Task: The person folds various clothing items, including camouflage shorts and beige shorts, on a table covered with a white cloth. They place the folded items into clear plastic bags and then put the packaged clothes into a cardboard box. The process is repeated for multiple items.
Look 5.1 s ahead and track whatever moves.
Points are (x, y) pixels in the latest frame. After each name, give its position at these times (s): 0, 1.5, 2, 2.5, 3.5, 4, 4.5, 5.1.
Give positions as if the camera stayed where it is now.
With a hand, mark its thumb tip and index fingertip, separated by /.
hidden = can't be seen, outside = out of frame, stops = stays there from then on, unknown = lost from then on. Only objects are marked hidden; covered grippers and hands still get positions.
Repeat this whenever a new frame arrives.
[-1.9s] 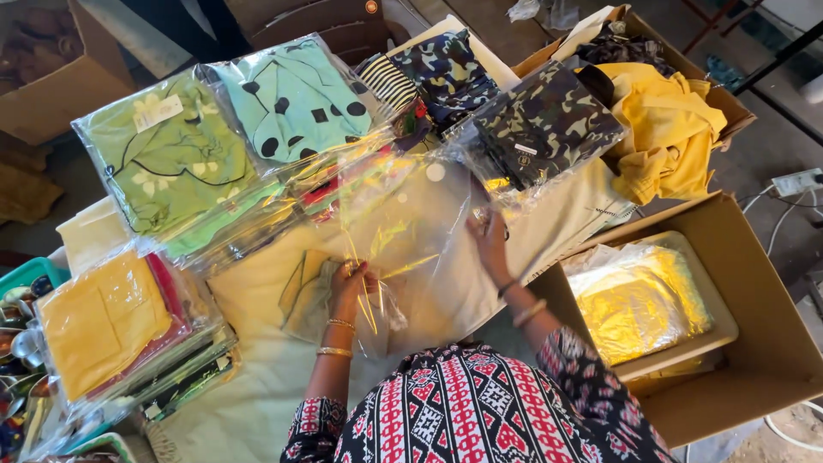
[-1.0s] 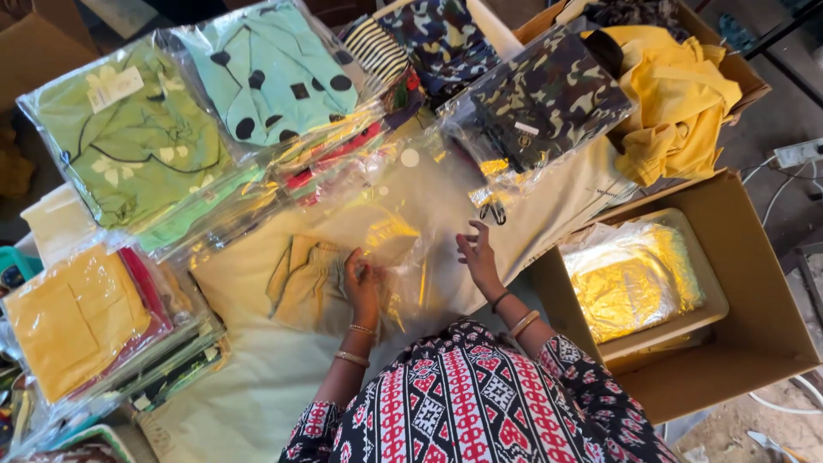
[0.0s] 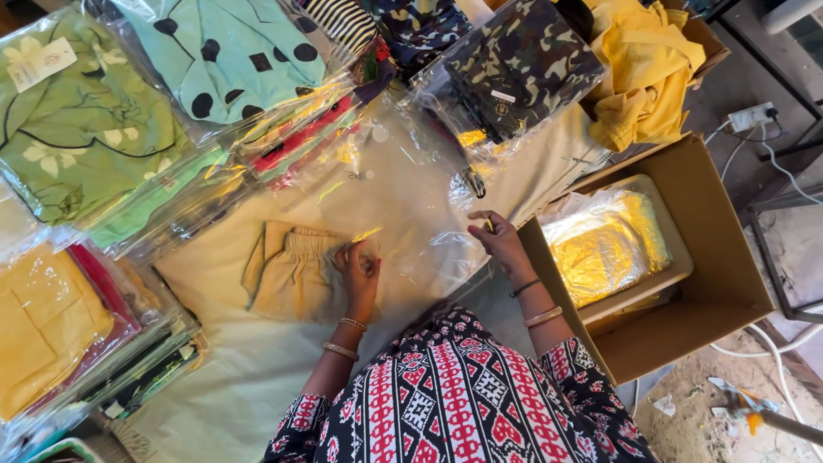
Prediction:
clear plastic bag: (392, 212) (431, 213) (432, 214) (422, 216) (409, 176) (427, 140) (420, 136) (423, 142)
folded camouflage shorts: (422, 26) (422, 26) (422, 26) (422, 26) (422, 26) (422, 26) (409, 51) (410, 48)
folded beige shorts: (298, 271) (304, 298) stops
left hand: (380, 262)/(366, 241) (385, 246)/(365, 230) (389, 269)/(371, 248) (449, 292)/(452, 259) (443, 279)/(446, 254) (413, 237)/(408, 211) (412, 250)/(408, 225) (410, 252)/(408, 229)
right hand: (474, 223)/(472, 220) (498, 227)/(495, 215) (490, 237)/(490, 225) (469, 245)/(473, 215) (441, 183)/(433, 171) (454, 6)/outside (431, 30)/(442, 12) (434, 26)/(421, 3)

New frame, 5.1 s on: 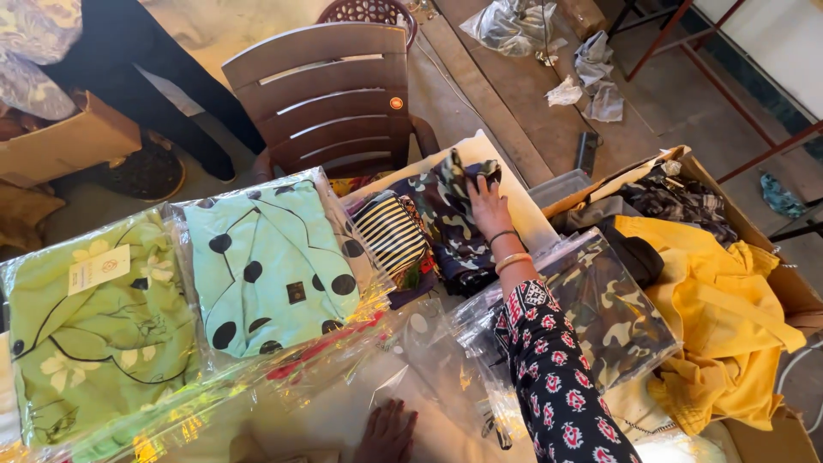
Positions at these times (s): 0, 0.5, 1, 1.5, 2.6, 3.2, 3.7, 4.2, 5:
clear plastic bag: (414, 383) (412, 382) (406, 391) (379, 421) outside outside outside (375, 462) outside
folded camouflage shorts: (453, 216) (456, 209) (455, 215) (467, 240) (410, 415) (444, 421) outside outside outside
left hand: (412, 437)/(414, 410) (413, 432)/(415, 407) (409, 440)/(411, 413) (406, 429)/(407, 402) (396, 447)/(365, 414) (423, 460)/(429, 419) outside outside/(418, 455) outside
right hand: (479, 202)/(468, 181) (461, 204)/(476, 165) (454, 192)/(464, 166) (478, 245)/(480, 207) (443, 436)/(458, 388) (447, 445)/(456, 425) outside outside outside

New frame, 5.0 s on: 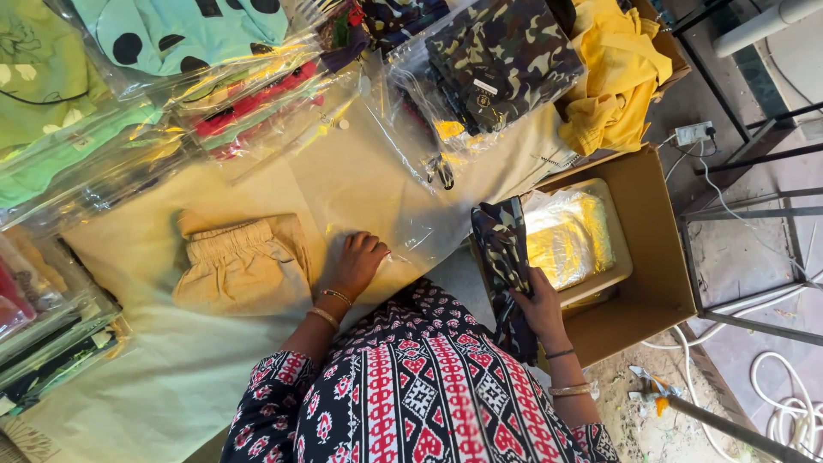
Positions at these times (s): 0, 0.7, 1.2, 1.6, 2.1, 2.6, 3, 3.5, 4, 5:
clear plastic bag: (373, 186) (379, 191) (364, 185) (353, 204) (355, 203) (330, 206) (331, 211) (339, 217) (333, 218) (329, 172)
folded camouflage shorts: (505, 273) (460, 257) (415, 268) (411, 259) (394, 218) (356, 190) (386, 207) (393, 211) (377, 217) (357, 189)
left hand: (386, 254)/(384, 250) (385, 246)/(381, 245) (396, 245)/(399, 237) (398, 256)/(405, 243) (426, 287)/(436, 274) (406, 275)/(411, 264) (413, 293)/(419, 279) (416, 295)/(432, 275) (414, 301)/(415, 293) (410, 304)/(411, 287)
right hand: (511, 290)/(521, 271) (481, 297)/(488, 275) (453, 308)/(442, 285) (445, 286)/(433, 259) (413, 258)/(419, 230) (372, 237)/(385, 193) (423, 248)/(418, 218) (352, 235)/(340, 201) (348, 238)/(350, 201) (335, 193)/(331, 161)

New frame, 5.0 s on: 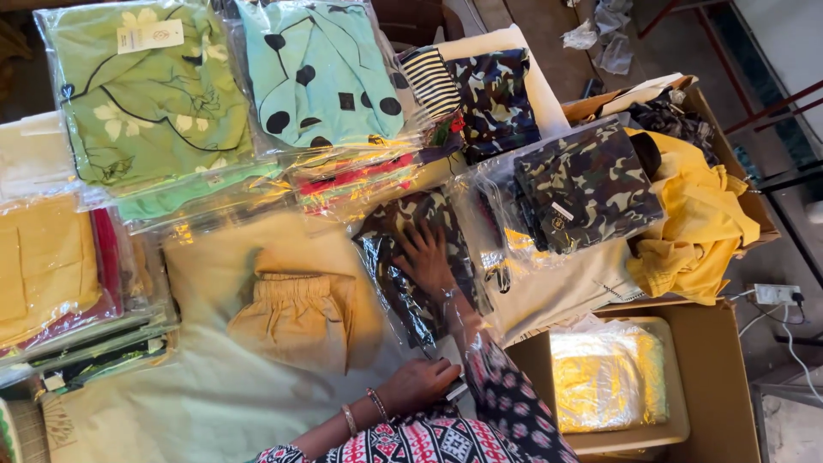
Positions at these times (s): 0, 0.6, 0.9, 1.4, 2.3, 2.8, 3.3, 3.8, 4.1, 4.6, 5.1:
folded camouflage shorts: (418, 264) (428, 260) (428, 266) (431, 272) (430, 277) (431, 279) (426, 274) (434, 275) (426, 274) (419, 268) (419, 260)
left hand: (448, 391)/(453, 374) (441, 391)/(455, 376) (442, 398)/(457, 381) (397, 309)/(385, 291) (397, 320)/(386, 301) (409, 354)/(419, 336) (405, 353)/(417, 344) (407, 357)/(416, 346) (408, 359)/(416, 348) (409, 353)/(412, 340) (423, 349)/(425, 329)
right hand: (398, 263)/(400, 234) (446, 320)/(445, 293) (405, 274)/(411, 245) (417, 283)/(412, 272) (380, 251)/(376, 230) (380, 251)/(390, 234) (367, 264)/(368, 247) (390, 256)/(394, 236) (374, 267)/(363, 250) (389, 276)/(382, 251) (466, 366)/(475, 348)

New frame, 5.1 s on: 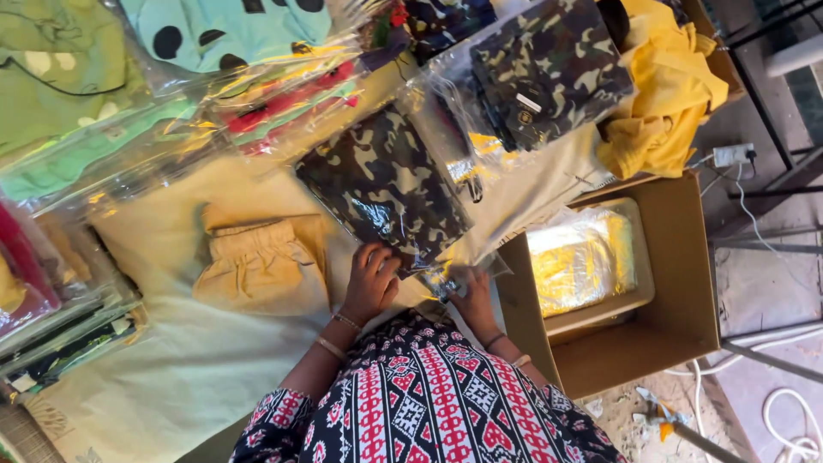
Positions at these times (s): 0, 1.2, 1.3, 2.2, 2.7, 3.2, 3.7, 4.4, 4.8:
clear plastic bag: (388, 199) (391, 192) (392, 191) (395, 192) (394, 192) (411, 189) (405, 206) (396, 231) (440, 195)
folded camouflage shorts: (383, 188) (381, 182) (382, 181) (385, 181) (384, 181) (403, 187) (400, 203) (391, 231) (425, 199)
left hand: (398, 281)/(398, 261) (429, 300)/(422, 264) (428, 301)/(422, 265) (416, 299)/(416, 269) (392, 276)/(376, 267) (375, 276)/(376, 273) (372, 298)/(371, 293) (362, 279)/(367, 268) (361, 241)/(356, 207)
right hand: (446, 290)/(453, 271) (424, 218)/(434, 208) (421, 226)/(421, 208) (496, 244)/(508, 229) (466, 219)/(477, 208) (489, 232)/(489, 227) (480, 248)/(481, 241) (435, 261)/(430, 253) (471, 255)/(479, 228)

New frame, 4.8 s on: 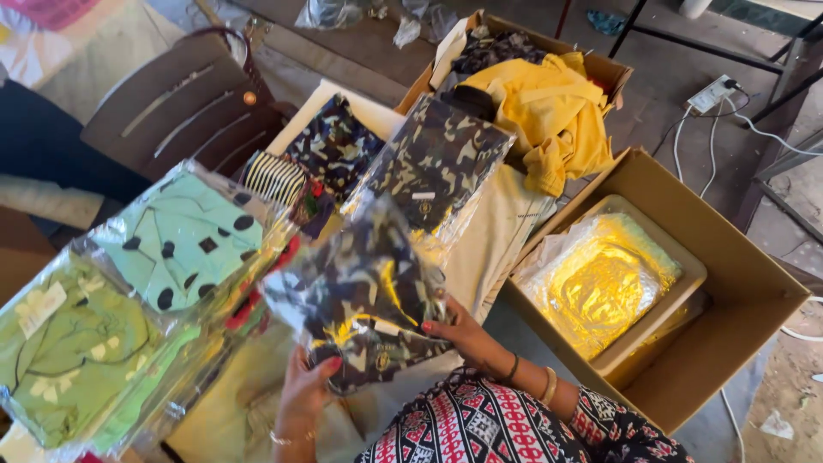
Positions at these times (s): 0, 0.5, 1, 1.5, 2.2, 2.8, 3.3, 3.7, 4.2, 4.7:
clear plastic bag: (360, 296) (442, 186) (442, 185) (433, 182) (442, 174) (443, 172) (431, 181) stops
folded camouflage shorts: (364, 300) (443, 183) (445, 180) (436, 177) (442, 171) (443, 168) (433, 178) stops
left hand: (335, 358)/(324, 331) (370, 196)/(360, 187) (434, 207)/(410, 172) (425, 217)/(402, 189) (422, 216)/(400, 189) (388, 199)/(358, 174) (335, 173)/(332, 165) (329, 196)/(331, 188) (391, 280)/(377, 261) (464, 346)/(465, 320)
right hand: (427, 324)/(431, 294) (444, 240)/(455, 227) (475, 236)/(476, 236) (451, 121)/(462, 115) (453, 117)/(461, 91) (453, 145)/(459, 117) (482, 235)/(488, 229) (466, 235)/(473, 230) (482, 301)/(484, 281) (599, 404)/(601, 399)

